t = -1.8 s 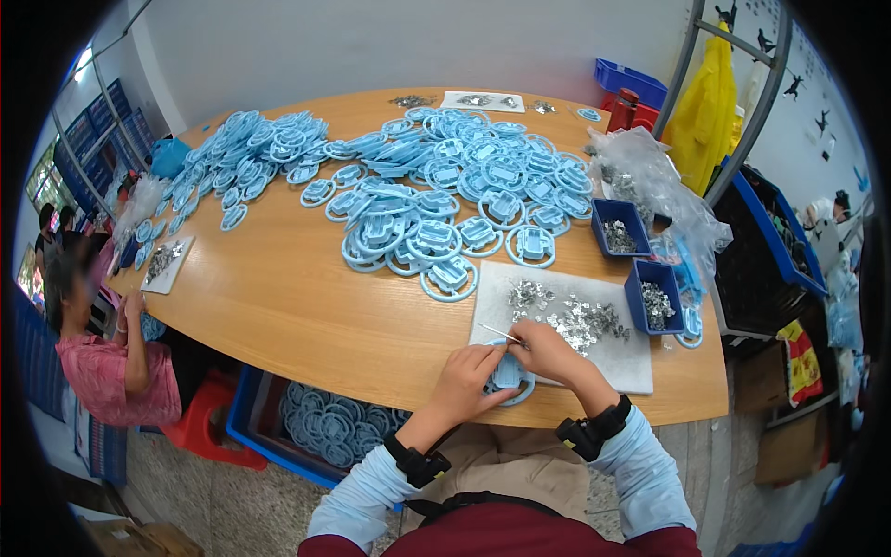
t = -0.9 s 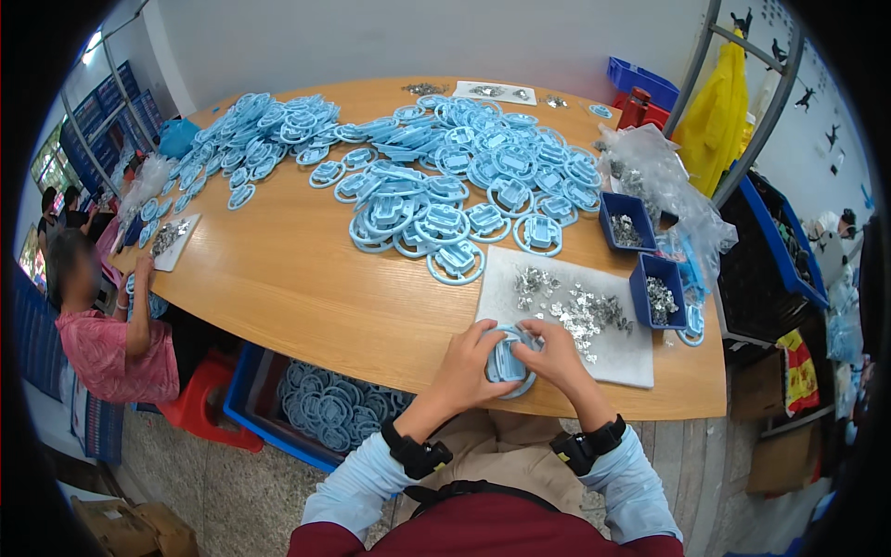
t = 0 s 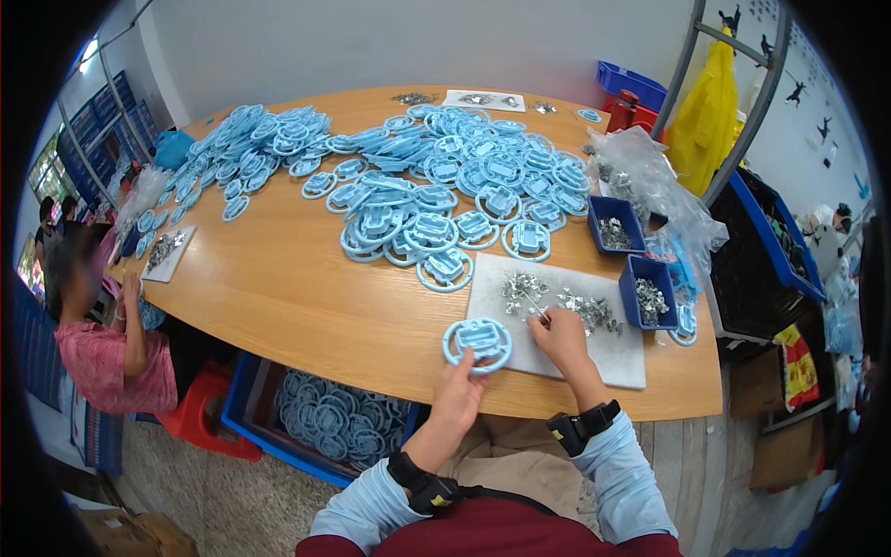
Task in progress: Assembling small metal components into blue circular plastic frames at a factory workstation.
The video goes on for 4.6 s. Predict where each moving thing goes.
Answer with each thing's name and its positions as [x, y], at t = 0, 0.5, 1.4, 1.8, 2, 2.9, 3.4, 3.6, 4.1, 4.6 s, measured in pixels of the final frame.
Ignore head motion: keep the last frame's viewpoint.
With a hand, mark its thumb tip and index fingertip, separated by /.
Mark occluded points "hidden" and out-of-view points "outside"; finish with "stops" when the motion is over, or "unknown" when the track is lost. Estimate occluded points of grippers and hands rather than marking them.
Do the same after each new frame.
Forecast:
light blue circular plastic frame: [476, 344] [501, 367] [501, 362] [505, 360] [508, 357] [510, 357] [514, 356] [506, 356] [508, 392] [463, 409]
left hand: [468, 348]/[475, 344] [498, 386]/[497, 338] [511, 382]/[493, 343] [513, 379]/[502, 334] [514, 374]/[499, 333] [514, 375]/[499, 334] [511, 369]/[501, 333] [505, 369]/[495, 332] [494, 382]/[500, 369] [458, 396]/[461, 393]
right hand: [529, 324]/[541, 326] [524, 323]/[531, 322] [512, 346]/[512, 342] [522, 356]/[515, 333] [525, 374]/[516, 350] [527, 382]/[516, 352] [520, 383]/[513, 354] [520, 379]/[512, 355] [536, 376]/[530, 376] [487, 404]/[480, 395]

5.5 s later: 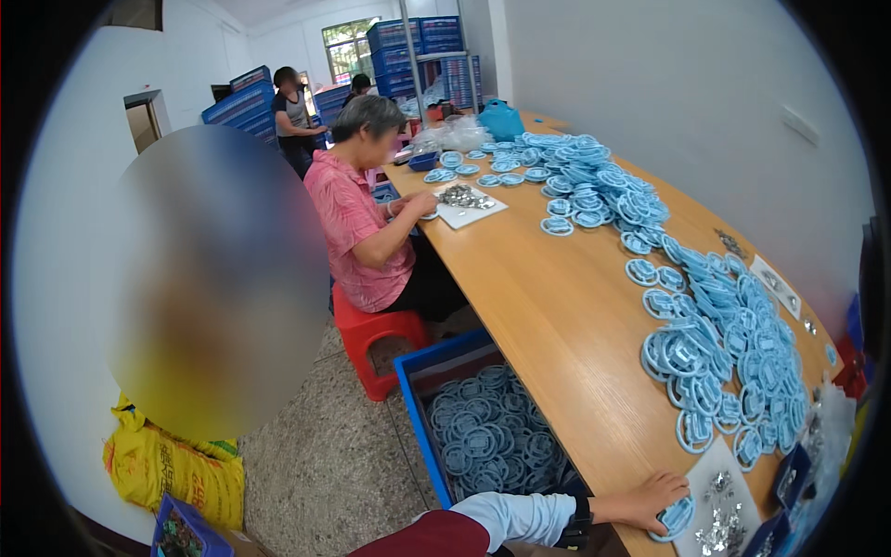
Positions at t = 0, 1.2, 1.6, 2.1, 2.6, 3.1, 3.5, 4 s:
light blue circular plastic frame: [671, 514] [665, 524] [666, 523] [666, 521] [669, 521] [662, 519] [665, 523] [602, 508]
thin metal pick tool: hidden outside outside outside [692, 513] [681, 504] [694, 506] hidden
right hand: outside outside outside outside [676, 526]/[682, 520] [669, 522]/[678, 509] [677, 518]/[690, 502] [620, 509]/[635, 486]

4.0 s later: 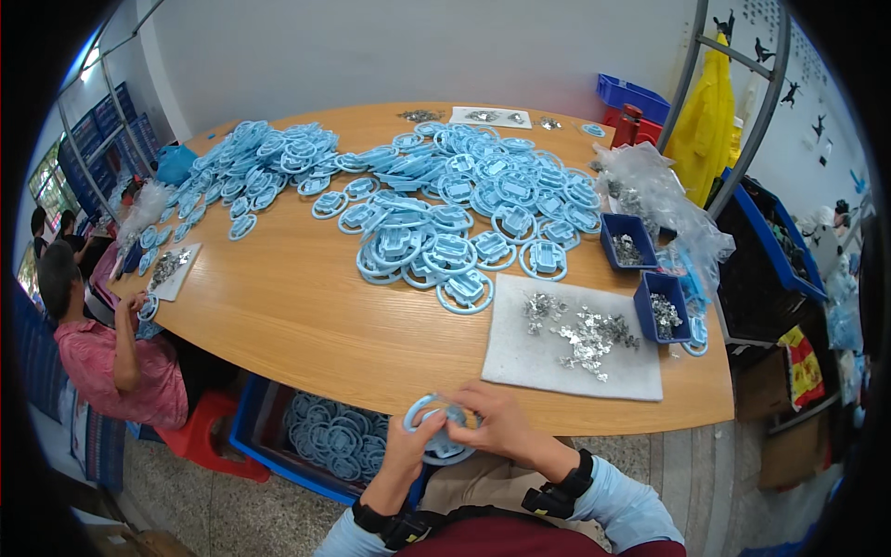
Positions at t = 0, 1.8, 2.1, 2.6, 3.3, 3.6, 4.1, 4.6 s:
light blue circular plastic frame: [464, 291] [506, 373] [516, 374] stops
thin metal pick tool: hidden [561, 351] [548, 347] [514, 364] [522, 338] [511, 354] [520, 348] [525, 342]
left hand: [442, 414]/[446, 403] [509, 395]/[504, 349] [519, 395]/[511, 339] [523, 395]/[514, 345] stops
right hand: [453, 418]/[446, 391] [563, 362]/[562, 355] [547, 357]/[548, 352] [529, 368]/[526, 358] [526, 359]/[527, 352] [525, 364]/[523, 357] [529, 363]/[527, 352] [525, 360]/[526, 348]

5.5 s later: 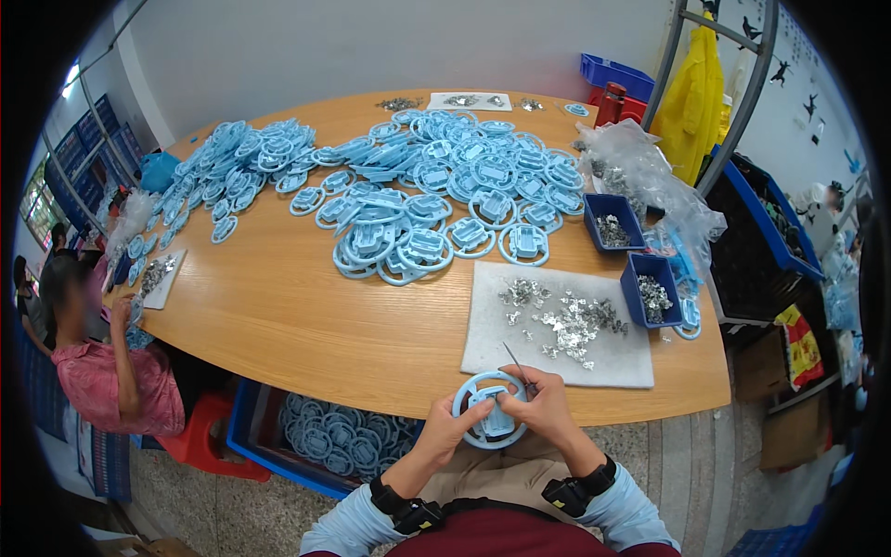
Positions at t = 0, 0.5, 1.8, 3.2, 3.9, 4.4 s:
light blue circular plastic frame: [490, 409] [476, 357] [500, 374] [514, 368] stops
thin metal pick tool: [517, 363] [543, 317] [503, 348] hidden hidden hidden
left hand: [487, 405]/[490, 395] [465, 353]/[471, 352] [503, 397]/[497, 350] [519, 385]/[509, 339] [509, 383]/[494, 339] [513, 386]/[500, 343]
right hand: [498, 397]/[498, 374] [534, 322]/[537, 312] [517, 359]/[519, 354] [529, 349]/[518, 327] [526, 384]/[517, 359] [523, 388]/[514, 363]

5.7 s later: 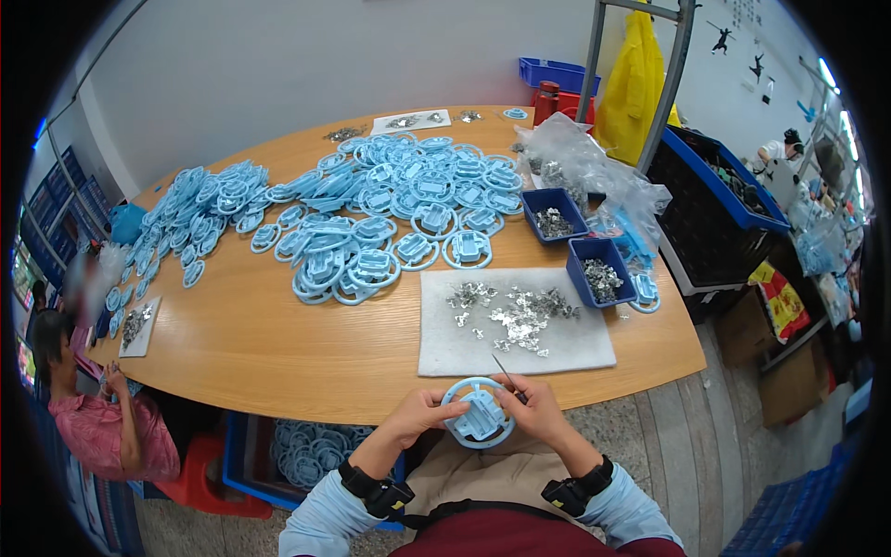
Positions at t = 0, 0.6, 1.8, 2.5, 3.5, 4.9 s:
light blue circular plastic frame: [477, 412] [471, 364] [452, 361] hidden hidden [464, 359]
thin metal pick tool: [507, 376] hidden hidden hidden [421, 361] [517, 352]
left hand: [466, 404]/[471, 404] [459, 340]/[434, 306] [475, 365]/[468, 352] [507, 369]/[509, 367] [371, 429]/[373, 423] [333, 311]/[299, 276]
right hand: [498, 395]/[491, 382] [557, 314]/[562, 310] [474, 350]/[473, 350] [517, 381]/[517, 374] [417, 379]/[413, 375] [508, 375]/[511, 372]

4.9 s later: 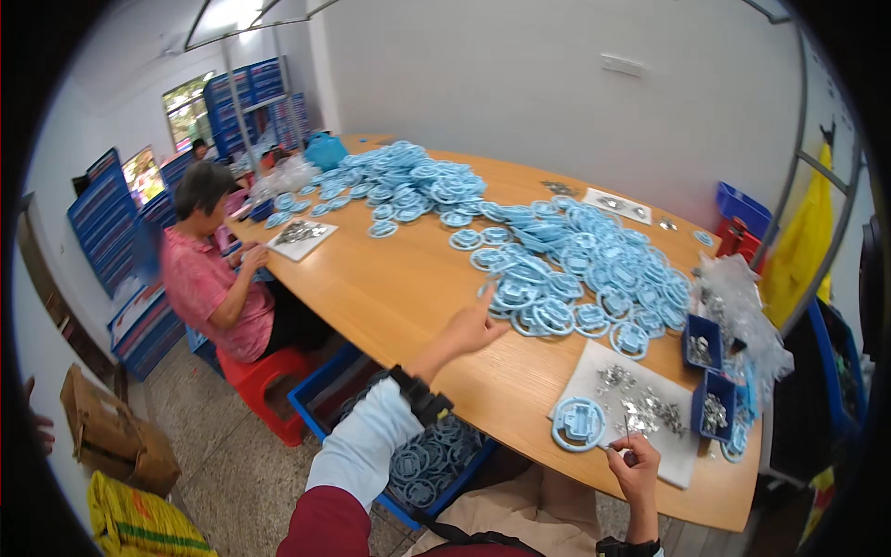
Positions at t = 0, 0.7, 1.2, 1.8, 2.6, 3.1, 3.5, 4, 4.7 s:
thin metal pick tool: [628, 436] [660, 456] hidden hidden hidden hidden hidden hidden hidden
left hand: [505, 330]/[490, 287] [532, 349]/[518, 301] [507, 286]/[499, 264] [798, 428]/[817, 402] [776, 312]/[801, 288] [695, 280]/[718, 263] [649, 268]/[668, 255] [596, 267]/[613, 258] [570, 270]/[579, 259]
right hand: [610, 451]/[614, 449] [641, 468]/[644, 469] [651, 473]/[654, 470] [648, 486]/[647, 484] [658, 484]/[657, 486] stops

